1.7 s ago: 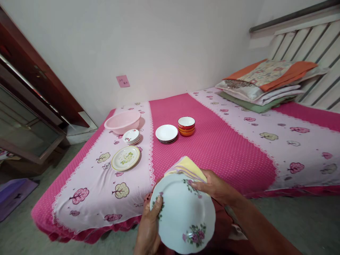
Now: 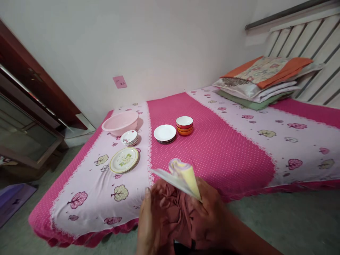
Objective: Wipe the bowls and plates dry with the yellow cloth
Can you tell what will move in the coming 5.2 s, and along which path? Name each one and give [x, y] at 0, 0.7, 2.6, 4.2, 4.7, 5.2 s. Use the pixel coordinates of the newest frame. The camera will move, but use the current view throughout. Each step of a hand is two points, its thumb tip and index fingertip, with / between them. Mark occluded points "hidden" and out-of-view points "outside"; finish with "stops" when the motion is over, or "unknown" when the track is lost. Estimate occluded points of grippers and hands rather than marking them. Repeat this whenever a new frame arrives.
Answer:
yellow cloth with purple trim: [186, 177] [182, 198] [166, 207] [163, 191] [186, 185] [162, 206]
pale blue plate with pink flowers: [175, 183] [169, 195] [170, 187] hidden [161, 185] [164, 191]
left hand: [148, 185]/[158, 182] [166, 195]/[162, 183] [140, 190]/[149, 178] unknown
right hand: [192, 195]/[184, 180] [187, 215]/[178, 194] [165, 226]/[156, 213] [170, 200]/[156, 197] [197, 197]/[185, 182] [156, 219]/[152, 214]

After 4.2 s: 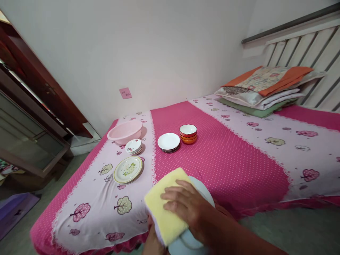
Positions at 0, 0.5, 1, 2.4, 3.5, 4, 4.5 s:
yellow cloth with purple trim: [169, 204] [193, 198] [168, 221] hidden hidden hidden [198, 214]
pale blue plate with pink flowers: hidden [168, 198] [170, 204] [179, 164] [190, 157] stops
right hand: [177, 215]/[162, 211] [205, 212]/[193, 195] [162, 236]/[158, 230] unknown

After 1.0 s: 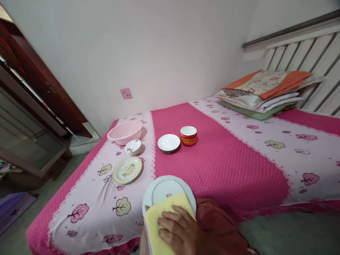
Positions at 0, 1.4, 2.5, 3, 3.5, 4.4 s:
yellow cloth with purple trim: [168, 223] hidden hidden hidden [197, 216] [218, 226]
pale blue plate with pink flowers: [169, 205] [180, 164] [190, 158] stops
left hand: [157, 204]/[167, 201] [180, 179]/[190, 165] [192, 172]/[198, 160] [171, 186]/[172, 176] unknown

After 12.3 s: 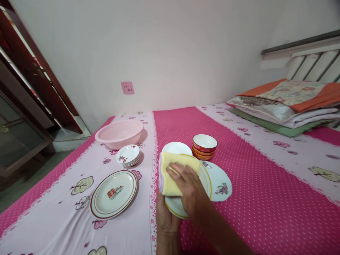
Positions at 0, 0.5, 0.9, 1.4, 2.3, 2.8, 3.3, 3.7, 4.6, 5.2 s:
yellow cloth with purple trim: [178, 174] [202, 171] [201, 177] [201, 181] [164, 201] [185, 176] [180, 177] [192, 174] [174, 182] [185, 178]
yellow-rimmed plate with green leaf design: [186, 187] [171, 183] [167, 183] [172, 180] [153, 185] [170, 189] [182, 200] [166, 187] [181, 203] [164, 186]
left hand: [165, 184]/[169, 172] [150, 184]/[154, 173] [146, 185]/[150, 175] [155, 181]/[155, 174] [149, 191]/[150, 181] [160, 192]/[160, 182] [172, 195]/[170, 181] [158, 195]/[155, 183] [171, 191]/[171, 178] [140, 186]/[150, 173]
right hand: [178, 186]/[167, 170] [198, 165]/[194, 163] [198, 170]/[193, 168] [186, 175]/[184, 168] [171, 206]/[154, 198] [190, 189]/[181, 172] [183, 190]/[173, 175] [194, 177]/[189, 169] [182, 194]/[169, 182] [187, 181]/[181, 174]

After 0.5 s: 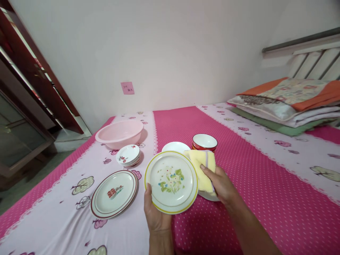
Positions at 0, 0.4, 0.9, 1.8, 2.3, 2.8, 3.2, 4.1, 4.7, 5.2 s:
yellow cloth with purple trim: [202, 170] [201, 176] [201, 181] [164, 200] [184, 176] [180, 177] [192, 173] [174, 181] [185, 177] [161, 200]
yellow-rimmed plate with green leaf design: [171, 182] [167, 182] [172, 179] [153, 184] [170, 189] [182, 199] [166, 187] [181, 203] [164, 185] [161, 186]
left hand: [150, 183]/[154, 173] [146, 185]/[150, 174] [155, 180]/[155, 173] [149, 191]/[150, 180] [160, 191]/[160, 181] [172, 194]/[170, 180] [158, 195]/[155, 183] [171, 190]/[171, 177] [140, 186]/[150, 173] [137, 189]/[153, 181]
right hand: [198, 164]/[194, 162] [198, 169]/[194, 167] [186, 174]/[184, 168] [171, 205]/[154, 198] [189, 188]/[181, 171] [183, 190]/[173, 175] [194, 177]/[189, 168] [182, 193]/[168, 182] [187, 180]/[181, 174] [167, 215]/[152, 200]

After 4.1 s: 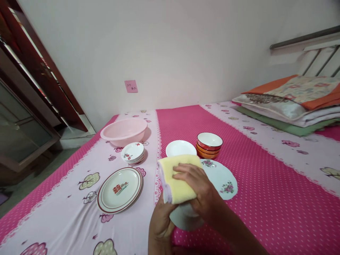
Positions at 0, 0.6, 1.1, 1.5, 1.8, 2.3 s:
yellow cloth with purple trim: [180, 178] [189, 175] [166, 196] [169, 182] [185, 165] [180, 191]
yellow-rimmed plate with green leaf design: [186, 200] [169, 182] [166, 183] [185, 183] [184, 186] [170, 182]
left hand: [176, 187]/[176, 175] [145, 182]/[155, 170] [142, 185]/[158, 178] [166, 180]/[171, 172] [160, 179]/[175, 170] [143, 184]/[163, 170]
right hand: [187, 191]/[174, 179] [192, 178]/[186, 171] [172, 211]/[158, 197] [173, 192]/[165, 178] [193, 178]/[182, 164] [192, 202]/[175, 197]

